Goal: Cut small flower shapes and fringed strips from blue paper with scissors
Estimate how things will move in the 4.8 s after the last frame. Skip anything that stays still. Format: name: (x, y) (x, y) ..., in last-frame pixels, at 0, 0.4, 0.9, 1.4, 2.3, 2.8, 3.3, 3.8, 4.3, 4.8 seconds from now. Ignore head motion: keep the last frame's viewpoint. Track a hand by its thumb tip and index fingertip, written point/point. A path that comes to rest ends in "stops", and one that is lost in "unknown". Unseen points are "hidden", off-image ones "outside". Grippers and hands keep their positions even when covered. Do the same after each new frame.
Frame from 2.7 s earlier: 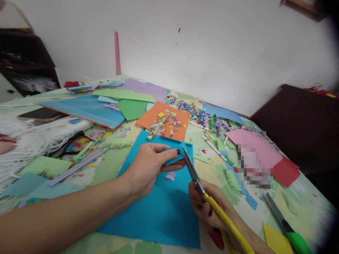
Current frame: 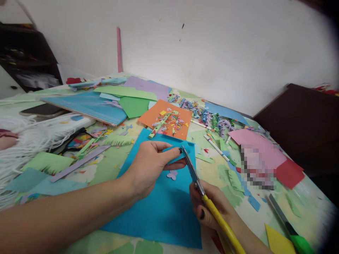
right hand: (195, 208)/(202, 206) (193, 208)/(201, 205) (193, 206)/(202, 206) (194, 205)/(196, 203) (204, 206)/(203, 205) (203, 210)/(203, 204) (199, 208)/(202, 206) (196, 207)/(203, 208) (201, 208)/(202, 206) (199, 209)/(202, 207)

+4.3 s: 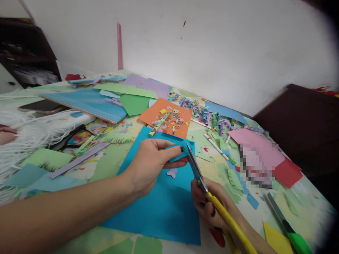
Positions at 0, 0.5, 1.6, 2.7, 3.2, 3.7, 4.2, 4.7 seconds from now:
right hand: (200, 205)/(202, 203) (199, 206)/(202, 204) (192, 204)/(200, 203) (196, 209)/(203, 204) (200, 206)/(204, 202) unknown

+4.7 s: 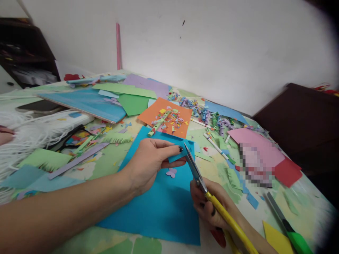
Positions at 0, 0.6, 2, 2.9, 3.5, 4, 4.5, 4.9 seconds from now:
yellow-handled scissors: (207, 193) (205, 194) (209, 195) (212, 196) (217, 208) (213, 210) (211, 209) (208, 209)
small blue paper strip: (180, 152) (180, 152) (184, 152) (187, 151) (186, 160) (184, 161) stops
left hand: (185, 147)/(185, 152) (185, 146)/(184, 152) (188, 145)/(185, 147) (189, 149)/(184, 151) (191, 153)/(188, 157) stops
right hand: (204, 206)/(203, 203) (197, 206)/(201, 205) (202, 209)/(203, 203) (201, 209)/(208, 204) (209, 228)/(213, 217) (201, 229)/(205, 219) (204, 227)/(206, 220) (201, 223)/(204, 219)

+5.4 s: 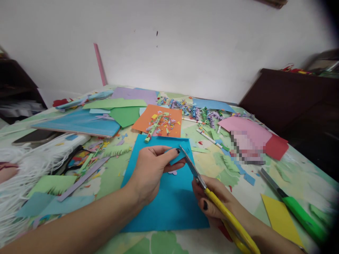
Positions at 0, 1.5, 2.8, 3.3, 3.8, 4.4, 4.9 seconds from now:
right hand: (200, 202)/(206, 202) (198, 202)/(206, 202) (198, 204)/(208, 202) (194, 204)/(207, 203) (199, 201)/(208, 200) (199, 211)/(207, 201) (200, 200)/(206, 200)

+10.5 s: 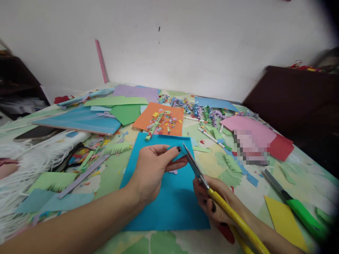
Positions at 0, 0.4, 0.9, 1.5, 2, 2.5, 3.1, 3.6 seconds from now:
right hand: (205, 204)/(210, 202) (201, 202)/(206, 201) (197, 200)/(206, 202) (198, 198)/(205, 200) (202, 200)/(206, 200) (197, 201)/(203, 202) (195, 201)/(204, 201) (201, 202)/(207, 201)

